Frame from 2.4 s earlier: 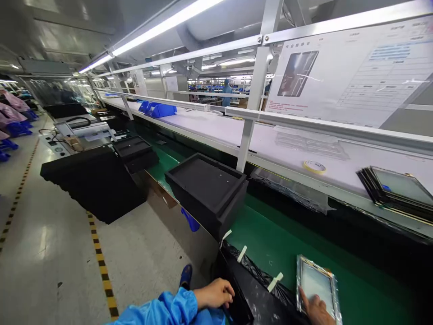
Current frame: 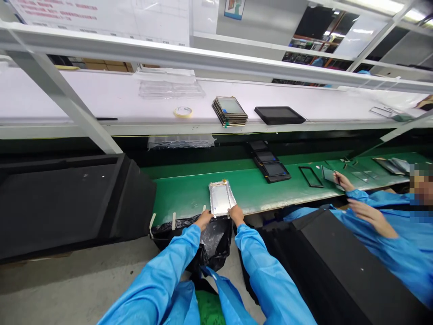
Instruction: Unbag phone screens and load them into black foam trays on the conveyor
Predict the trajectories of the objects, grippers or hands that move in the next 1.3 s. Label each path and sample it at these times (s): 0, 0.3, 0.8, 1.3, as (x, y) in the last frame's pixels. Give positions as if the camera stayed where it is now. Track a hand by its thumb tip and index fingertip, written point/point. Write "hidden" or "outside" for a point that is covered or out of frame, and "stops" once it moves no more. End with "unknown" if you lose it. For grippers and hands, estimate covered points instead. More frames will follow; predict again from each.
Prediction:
right hand: (229, 209)/(234, 209) (224, 213)/(221, 208) (223, 211)/(219, 206) (224, 212)/(219, 204)

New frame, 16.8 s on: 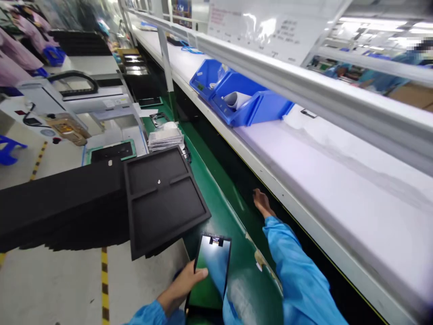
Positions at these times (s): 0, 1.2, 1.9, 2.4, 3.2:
dark phone screen: (210, 274) outside hidden hidden hidden
left hand: (208, 272)/(212, 265) outside unknown
right hand: (254, 195)/(253, 192) outside unknown

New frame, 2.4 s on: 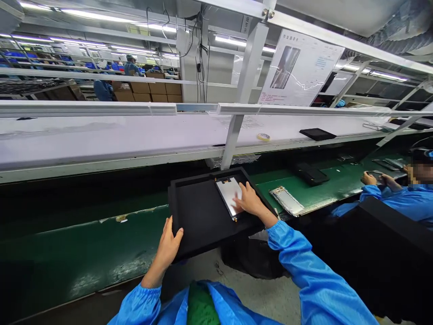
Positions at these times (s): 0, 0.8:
right hand: (233, 199)/(238, 184) (227, 203)/(232, 190)

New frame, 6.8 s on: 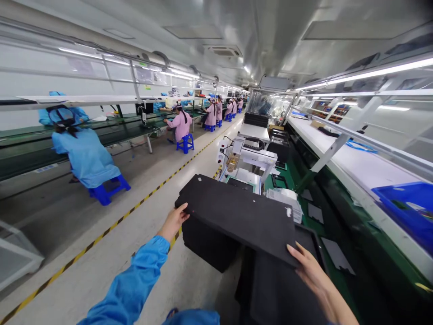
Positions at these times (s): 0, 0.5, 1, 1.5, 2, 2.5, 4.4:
flat black foam tray: (238, 215) (218, 191) (219, 196) stops
divided black foam tray: (288, 280) (288, 280) (288, 280) (288, 280) (288, 280) (297, 282) (299, 286)
left hand: (188, 204)/(186, 203) (184, 184)/(183, 185) (189, 188)/(189, 190) (183, 195)/(181, 193) (204, 276)/(202, 275) (255, 280)/(243, 255) (254, 289)/(248, 262)

